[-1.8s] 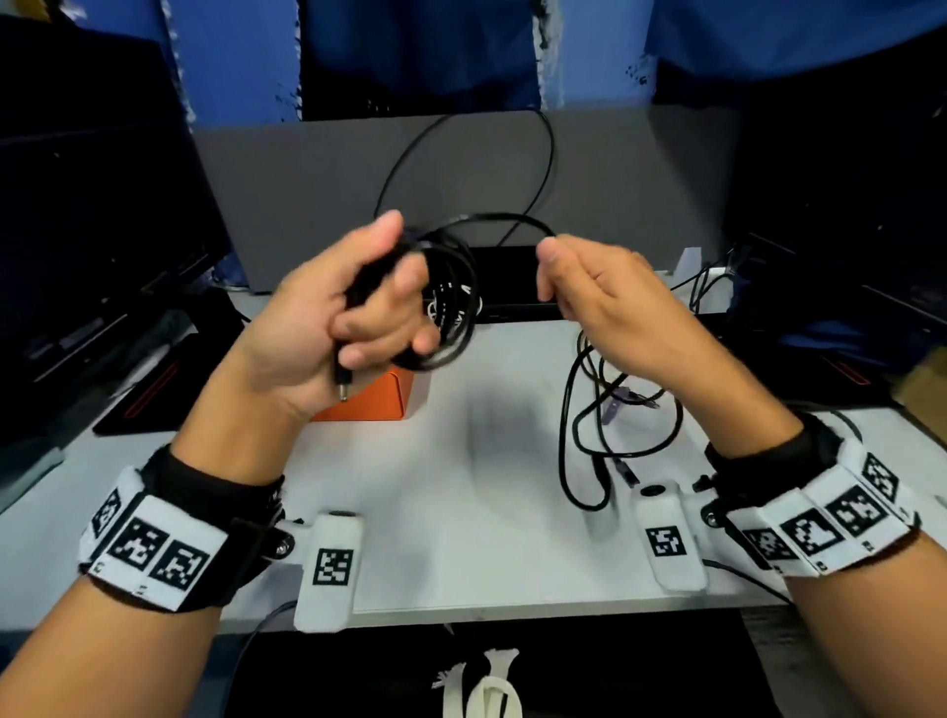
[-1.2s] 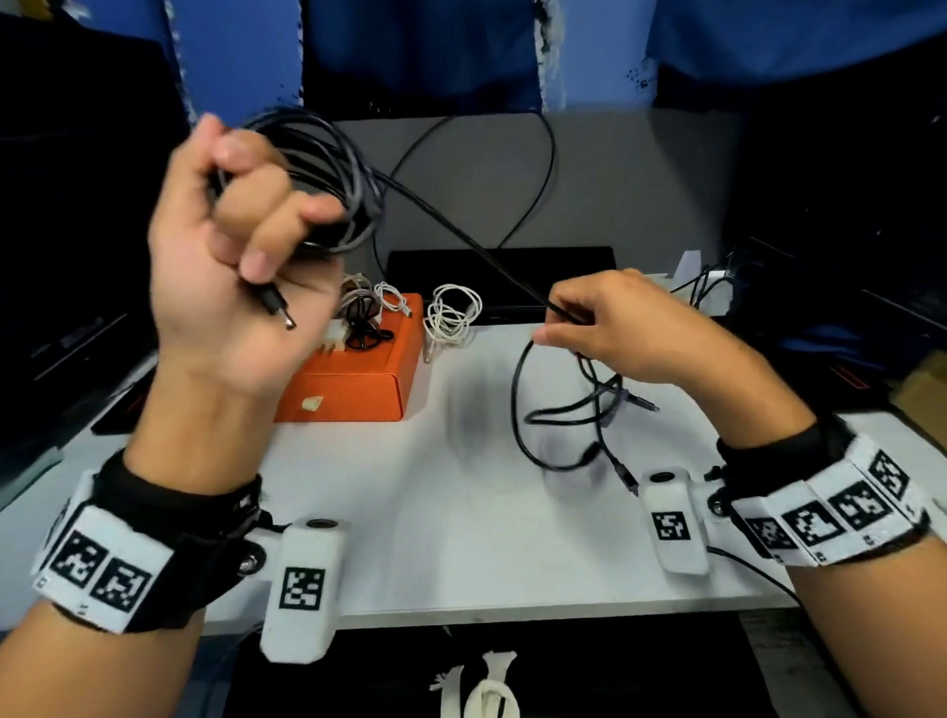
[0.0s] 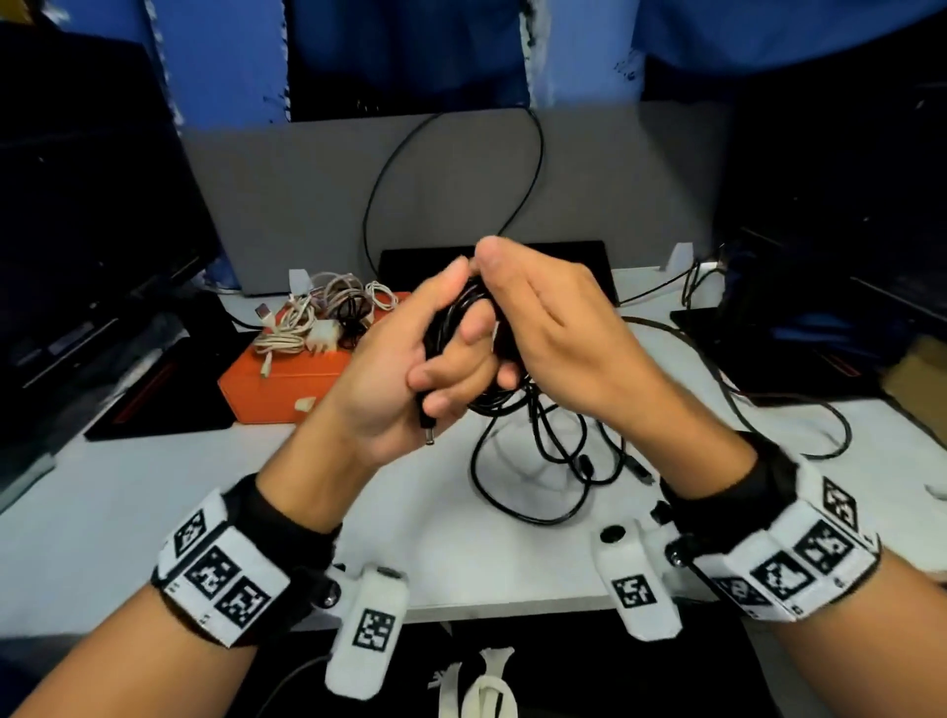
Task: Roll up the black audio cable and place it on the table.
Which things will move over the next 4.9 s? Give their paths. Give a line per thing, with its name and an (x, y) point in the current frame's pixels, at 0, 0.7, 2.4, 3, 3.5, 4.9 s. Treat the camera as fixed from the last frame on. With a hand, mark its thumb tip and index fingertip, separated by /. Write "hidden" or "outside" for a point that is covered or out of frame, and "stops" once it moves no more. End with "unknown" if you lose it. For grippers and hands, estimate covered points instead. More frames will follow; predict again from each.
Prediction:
black audio cable: (496, 355) (491, 326) (320, 245) (438, 314) (408, 220) (235, 199)
left hand: (462, 267)/(475, 344) (476, 274)/(515, 333) (98, 111)/(155, 204) (419, 224)/(445, 295) (332, 172)/(342, 217) (147, 129)/(152, 197)
right hand: (482, 247)/(463, 303) (509, 215)/(508, 294) (659, 317)/(657, 338) (449, 331)/(450, 344) (488, 281)/(489, 283) (705, 230)/(705, 269)

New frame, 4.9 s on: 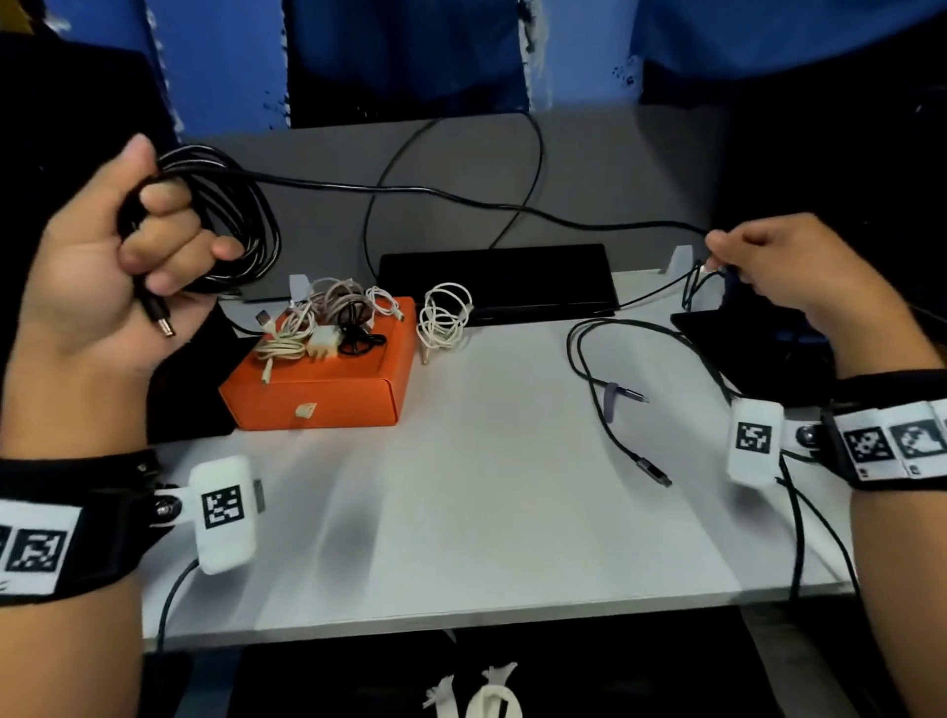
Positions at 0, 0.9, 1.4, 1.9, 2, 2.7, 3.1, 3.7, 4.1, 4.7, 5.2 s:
black audio cable: (237, 207) (467, 356) (472, 385) (475, 289) (433, 244) (480, 342) (481, 351) (493, 371) (455, 274) (437, 298) (467, 392)
left hand: (149, 139)/(153, 206) (467, 292)/(457, 368) (487, 297)/(493, 405) (418, 221)/(426, 297) (348, 189)/(376, 238) (458, 259)/(463, 357) (470, 274)/(470, 348) (485, 284)/(514, 364) (382, 220)/(407, 257) (472, 285)/(439, 356) (466, 313)/(441, 364)
right hand: (706, 235)/(706, 273) (489, 256)/(498, 317) (486, 259)/(476, 332) (524, 221)/(509, 293) (488, 274)/(482, 312) (474, 264)/(471, 258) (495, 243)/(493, 323) (496, 252)/(515, 343) (508, 258)/(495, 294) (449, 366)/(471, 378) (471, 274)/(468, 304)

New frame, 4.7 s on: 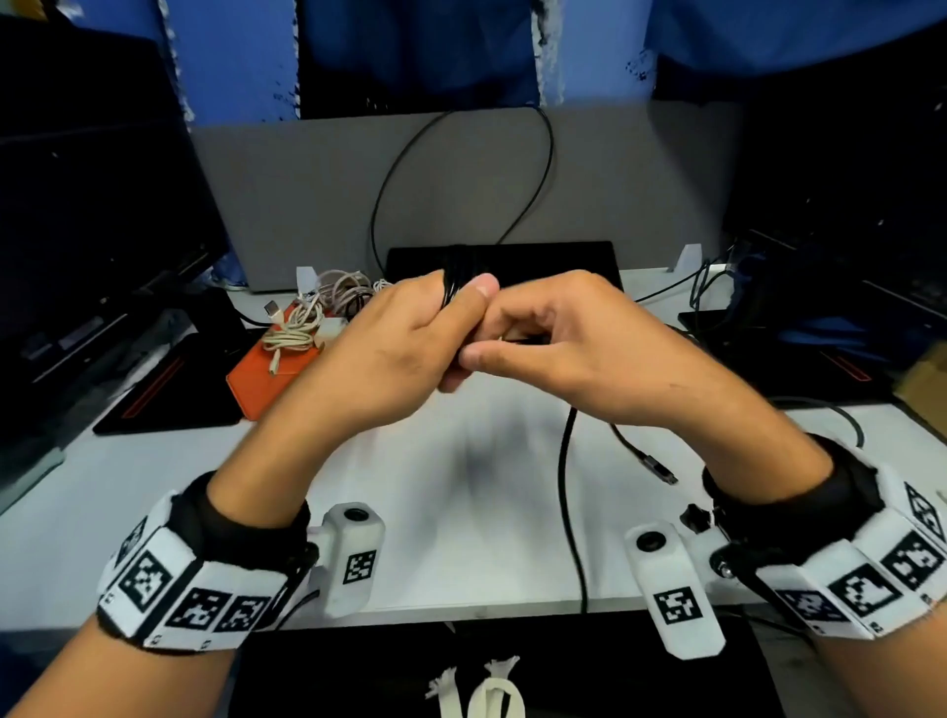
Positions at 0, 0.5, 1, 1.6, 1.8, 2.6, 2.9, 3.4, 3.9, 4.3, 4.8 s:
black audio cable: (450, 290) (479, 384) (510, 373) (358, 266) (392, 258) (483, 352) (485, 333) (492, 324) (496, 326) (488, 336) (511, 349)
left hand: (485, 278)/(450, 349) (479, 305)/(454, 355) (520, 309)/(507, 364) (331, 185)/(371, 229) (434, 265)/(418, 340) (473, 245)/(461, 306) (466, 233)/(490, 317) (452, 276)/(453, 291) (482, 301)/(452, 305) (470, 314)/(443, 258) (507, 313)/(508, 315)
right hand: (460, 358)/(482, 370) (486, 265)/(480, 296) (523, 232)/(508, 316) (432, 396)/(429, 410) (443, 362)/(463, 386) (489, 247)/(482, 301) (483, 266)/(489, 299) (482, 288)/(518, 301) (492, 264)/(505, 305) (479, 278)/(500, 315) (490, 282)/(523, 325)

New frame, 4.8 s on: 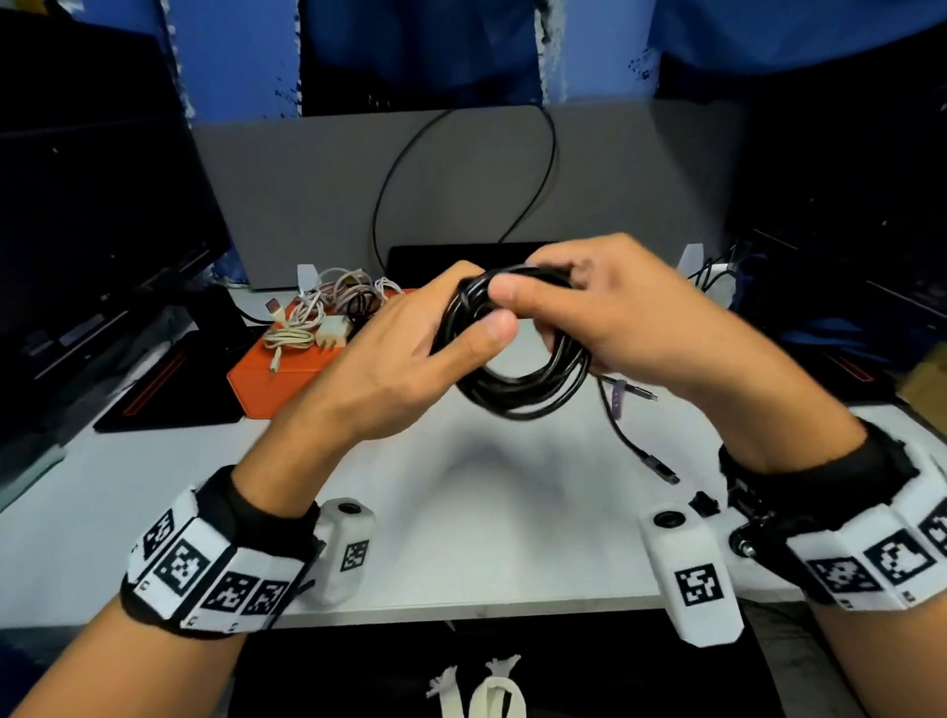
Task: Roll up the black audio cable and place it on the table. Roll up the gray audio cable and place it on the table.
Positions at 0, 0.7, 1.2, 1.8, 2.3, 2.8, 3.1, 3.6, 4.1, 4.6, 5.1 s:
black audio cable: (515, 348) (492, 305) (491, 298) (475, 290) (445, 301) (489, 281) (495, 291) (529, 373) (490, 355) (467, 345) (467, 345)
gray audio cable: (614, 422) (614, 422) (614, 422) (614, 422) (614, 422) (614, 422) (614, 422) (614, 422) (629, 366) (577, 395) (563, 356)
left hand: (512, 312)/(512, 314) (468, 235)/(488, 264) (442, 232)/(470, 253) (451, 235)/(462, 238) (436, 257)/(429, 271) (453, 316)/(453, 272) (477, 319)/(473, 280) (493, 403)/(478, 400) (464, 359)/(448, 368) (550, 376)/(563, 391) (514, 386)/(506, 395)
right hand: (494, 281)/(526, 324) (520, 232)/(505, 291) (543, 276)/(537, 300) (522, 215)/(477, 294) (509, 310)/(510, 343) (545, 250)/(546, 287) (550, 267)/(537, 288) (525, 355)/(522, 377) (605, 372)/(633, 385) (573, 431)/(565, 431) (564, 352)/(552, 338)

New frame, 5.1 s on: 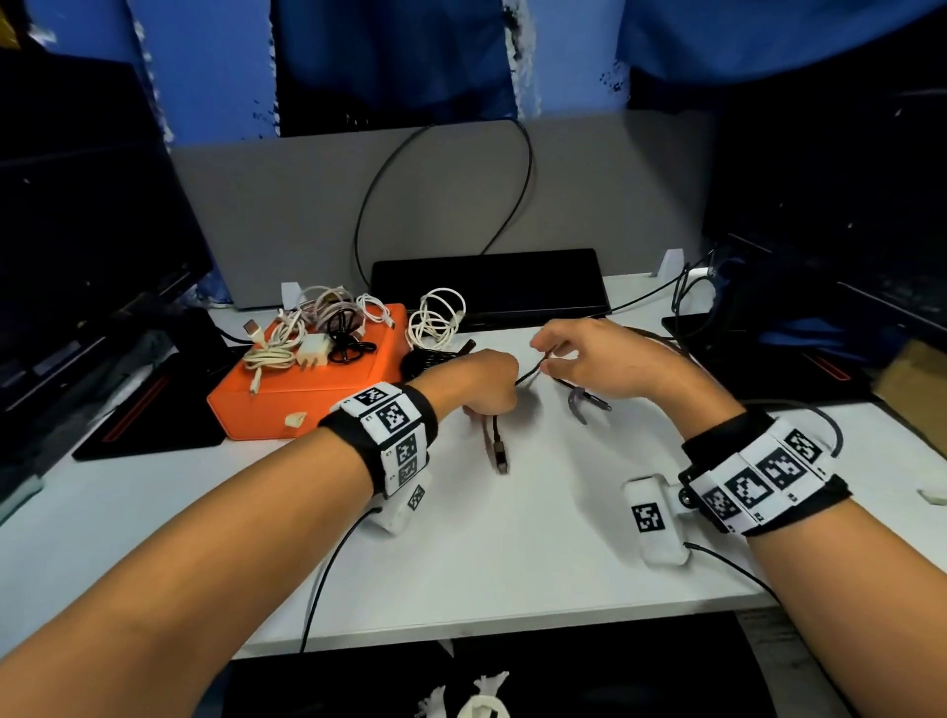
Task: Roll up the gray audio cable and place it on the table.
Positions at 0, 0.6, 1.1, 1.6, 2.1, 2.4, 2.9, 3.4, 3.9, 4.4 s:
gray audio cable: (533, 370) (548, 262) (500, 415) hidden (409, 302) (343, 295) hidden hidden hidden hidden
left hand: (497, 398)/(488, 407) (201, 124)/(225, 126) (246, 209)/(268, 252) (448, 322)/(463, 365) (443, 313)/(478, 319) (301, 217)/(329, 177) (446, 334)/(491, 340) (450, 313)/(470, 372) (432, 295)/(479, 325) (310, 217)/(338, 197)
right hand: (543, 363)/(532, 349) (601, 323)/(611, 347) (554, 371)/(536, 305) (474, 332)/(470, 323) (513, 271)/(508, 290) (477, 330)/(438, 321) (487, 307)/(502, 315) (470, 307)/(495, 353) (477, 259)/(483, 309) (416, 449)/(407, 456)

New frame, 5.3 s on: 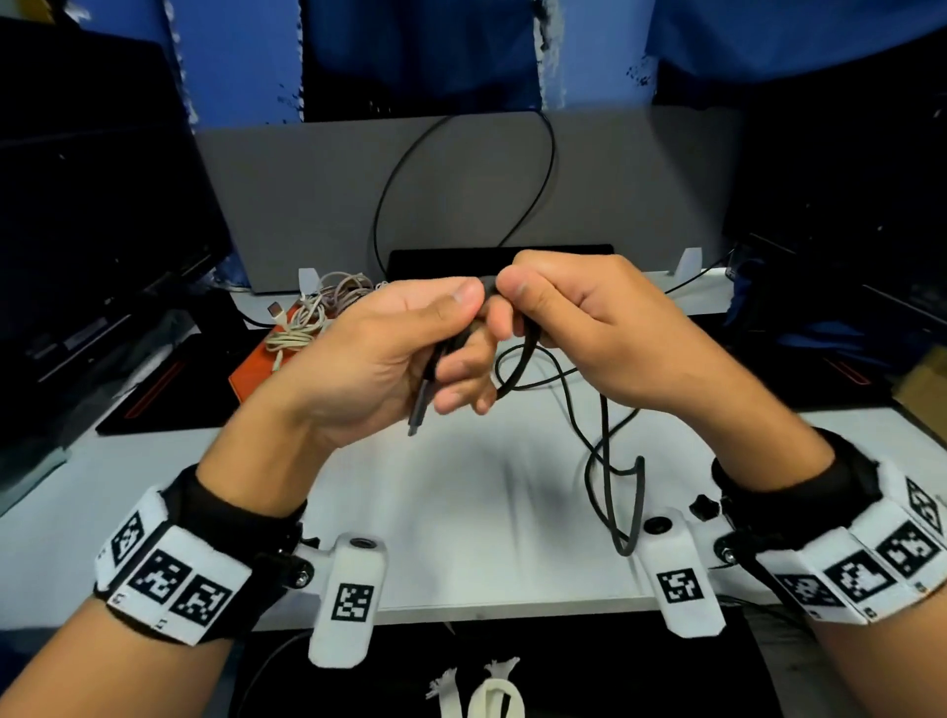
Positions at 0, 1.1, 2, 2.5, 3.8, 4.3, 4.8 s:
gray audio cable: (521, 343) (398, 330) (531, 341) (378, 268) (515, 363) (396, 268) (459, 340)
left hand: (479, 292)/(505, 342) (381, 223)/(392, 195) (482, 275)/(480, 342) (317, 177)/(383, 164) (486, 296)/(468, 369) (367, 201)/(429, 187) (482, 287)/(526, 362)
right hand: (498, 270)/(514, 334) (449, 415)/(433, 416) (509, 263)/(524, 328) (462, 351)/(445, 387) (505, 269)/(494, 374) (462, 357)/(450, 374) (508, 272)/(525, 294)

